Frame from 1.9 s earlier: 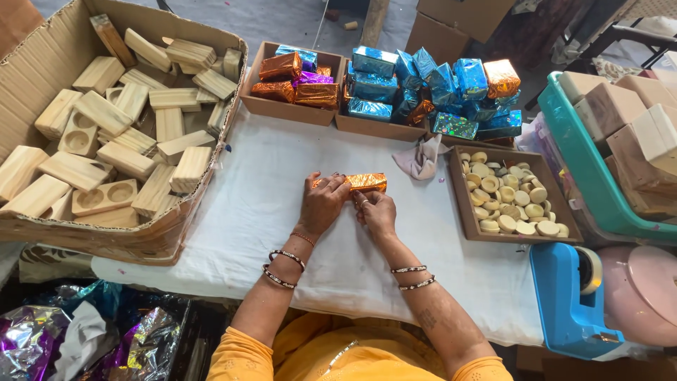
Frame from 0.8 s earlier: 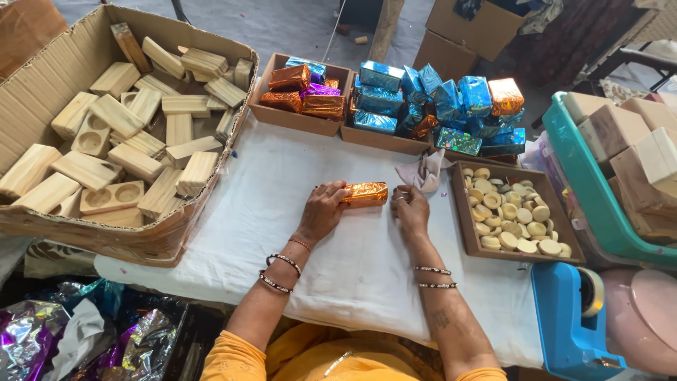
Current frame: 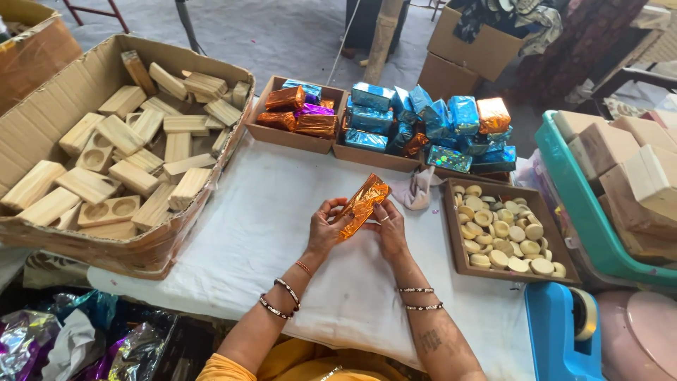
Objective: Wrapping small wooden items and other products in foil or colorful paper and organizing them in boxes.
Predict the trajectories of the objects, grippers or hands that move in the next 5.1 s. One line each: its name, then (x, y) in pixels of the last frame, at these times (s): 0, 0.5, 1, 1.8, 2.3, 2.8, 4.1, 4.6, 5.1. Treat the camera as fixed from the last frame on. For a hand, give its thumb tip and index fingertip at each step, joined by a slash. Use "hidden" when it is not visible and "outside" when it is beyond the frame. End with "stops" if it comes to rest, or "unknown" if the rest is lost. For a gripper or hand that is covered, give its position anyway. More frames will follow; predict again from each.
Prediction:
orange foil-wrapped wooden block: (361, 206) (371, 205) (371, 221) (357, 227) (354, 227) (337, 200) (364, 228) stops
left hand: (352, 215)/(347, 200) (324, 215)/(325, 209) (367, 199)/(362, 184) (359, 206)/(361, 196) (361, 206)/(352, 184) (329, 185)/(319, 180) (364, 208)/(364, 204) (359, 208)/(365, 196) (360, 211)/(363, 208)
right hand: (377, 204)/(370, 197) (396, 200)/(383, 197) (388, 204)/(386, 194) (371, 215)/(373, 200) (372, 217)/(370, 202) (352, 224)/(363, 196) (375, 210)/(374, 201) (372, 211)/(377, 191) (373, 215)/(372, 205)

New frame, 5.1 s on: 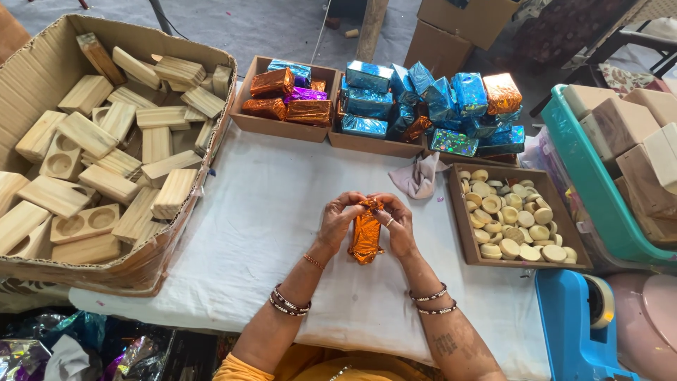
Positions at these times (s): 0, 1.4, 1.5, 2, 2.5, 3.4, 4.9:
orange foil-wrapped wooden block: (366, 232) (370, 246) (369, 246) (369, 245) (368, 230) (368, 237) (365, 230)
left hand: (361, 207)/(365, 204) (370, 233)/(375, 224) (372, 234)/(376, 226) (362, 231)/(366, 222) (362, 223)/(362, 216) (363, 233)/(369, 219) (360, 229)/(364, 218)
right hand: (376, 213)/(374, 202) (381, 224)/(385, 218) (382, 225)/(384, 218) (396, 244)/(400, 234) (381, 226)/(378, 211) (385, 239)/(370, 215) (641, 354)/(646, 357)

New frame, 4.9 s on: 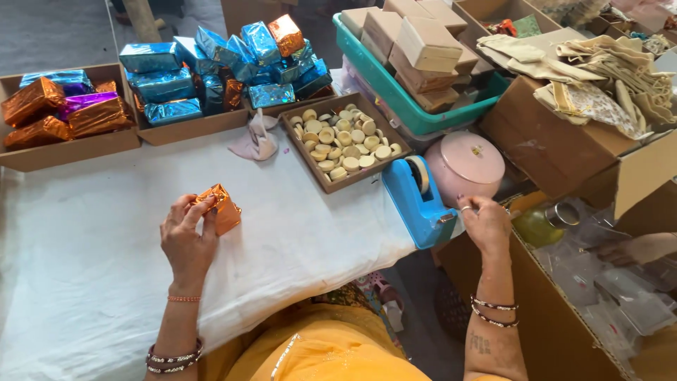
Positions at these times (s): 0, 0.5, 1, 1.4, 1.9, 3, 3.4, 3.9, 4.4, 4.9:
orange foil-wrapped wooden block: (219, 210) (221, 213) (219, 214) (215, 217) (219, 209) (222, 207) (216, 207) (190, 199) (188, 181) (206, 192)
left hand: (214, 211)/(211, 199) (212, 214)/(211, 203) (212, 215)/(210, 204) (210, 218)/(208, 206) (222, 217)/(217, 202) (219, 215)/(211, 201) (218, 220)/(204, 200) (160, 205)/(154, 195) (170, 207)/(153, 192) (210, 213)/(191, 196)
right hand: (461, 199)/(466, 200) (454, 205)/(455, 209) (451, 240)/(450, 243) (412, 241)/(407, 239) (229, 194)/(230, 199) (231, 201)/(247, 216) (224, 205)/(235, 217) (244, 184)/(243, 187) (211, 193)/(209, 185) (223, 202)/(207, 187)

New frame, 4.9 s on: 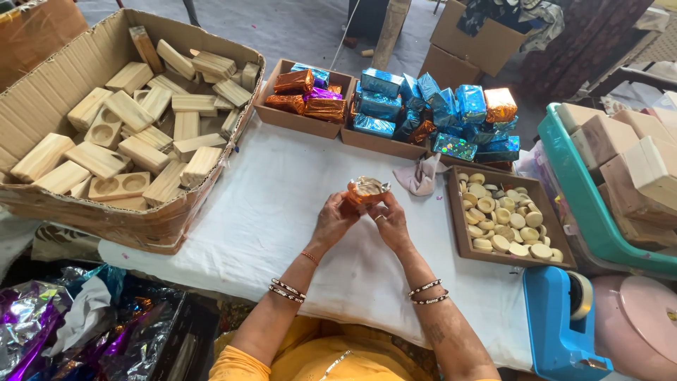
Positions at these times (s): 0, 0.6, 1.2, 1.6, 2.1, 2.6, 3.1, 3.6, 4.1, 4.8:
orange foil-wrapped wooden block: (366, 196) (378, 196) (375, 199) (382, 198) (380, 198) (377, 199) (376, 200) (381, 196) stops
left hand: (359, 214)/(353, 193) (369, 186)/(367, 174) (369, 165)/(365, 160) (378, 202)/(371, 187) (376, 200)/(375, 195) (375, 200)/(379, 184) (375, 198)/(379, 187) (380, 198)/(380, 189) (384, 202)/(380, 181) (381, 200)/(379, 193)
right hand: (373, 211)/(369, 192) (380, 206)/(388, 193) (377, 208)/(386, 191) (379, 210)/(386, 192) (390, 203)/(389, 196) (389, 206)/(394, 186) (385, 205)/(384, 196) (389, 199)/(389, 190) stops

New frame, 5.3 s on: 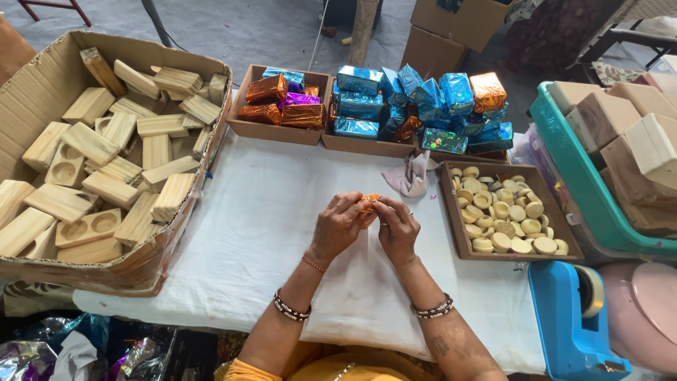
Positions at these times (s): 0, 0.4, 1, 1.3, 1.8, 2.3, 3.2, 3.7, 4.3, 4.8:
left hand: (366, 211)/(367, 201) (363, 210)/(363, 204) (358, 207)/(359, 199) (356, 206)/(358, 199) (356, 207)/(357, 200) (353, 205)/(354, 198) (368, 213)/(368, 205) (373, 216)/(369, 208) (377, 219)/(372, 215) (378, 220)/(374, 217)
right hand: (381, 209)/(376, 202) (397, 213)/(399, 209) (609, 315)/(609, 311) (606, 338)/(612, 344) (615, 337)/(608, 339) (612, 370)/(609, 380) (451, 262)/(441, 263) (380, 201)/(382, 211) (381, 208)/(387, 219) (384, 210)/(392, 225)

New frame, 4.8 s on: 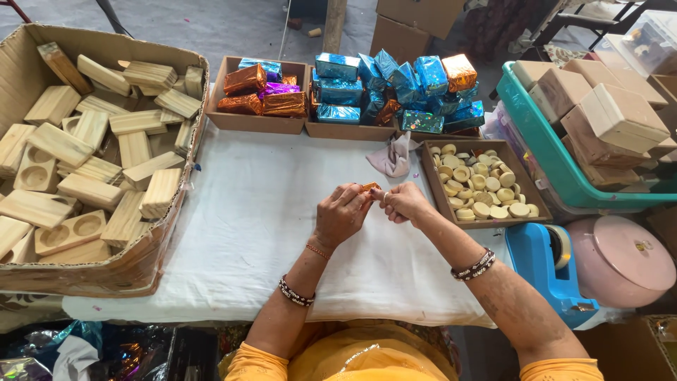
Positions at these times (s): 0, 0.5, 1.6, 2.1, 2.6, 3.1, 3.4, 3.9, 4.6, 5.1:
orange foil-wrapped wooden block: (370, 192) (369, 192) (330, 179) (329, 179) (346, 170) (322, 164) (287, 123) (290, 53) (296, 59) (296, 59)
left hand: (371, 199)/(367, 196) (367, 198)/(363, 194) (316, 175)/(307, 168) (308, 170)/(308, 173) (329, 179)/(322, 169) (303, 173)/(296, 167) (271, 132)/(263, 130) (272, 54)/(265, 54) (293, 110)/(293, 84) (291, 103)/(290, 83)
right hand: (373, 191)/(382, 204) (376, 197)/(380, 210) (361, 182)/(360, 171) (347, 194)/(348, 172) (366, 171)/(360, 171) (368, 174)/(356, 174) (360, 176)/(350, 182) (351, 184)/(349, 188) stops

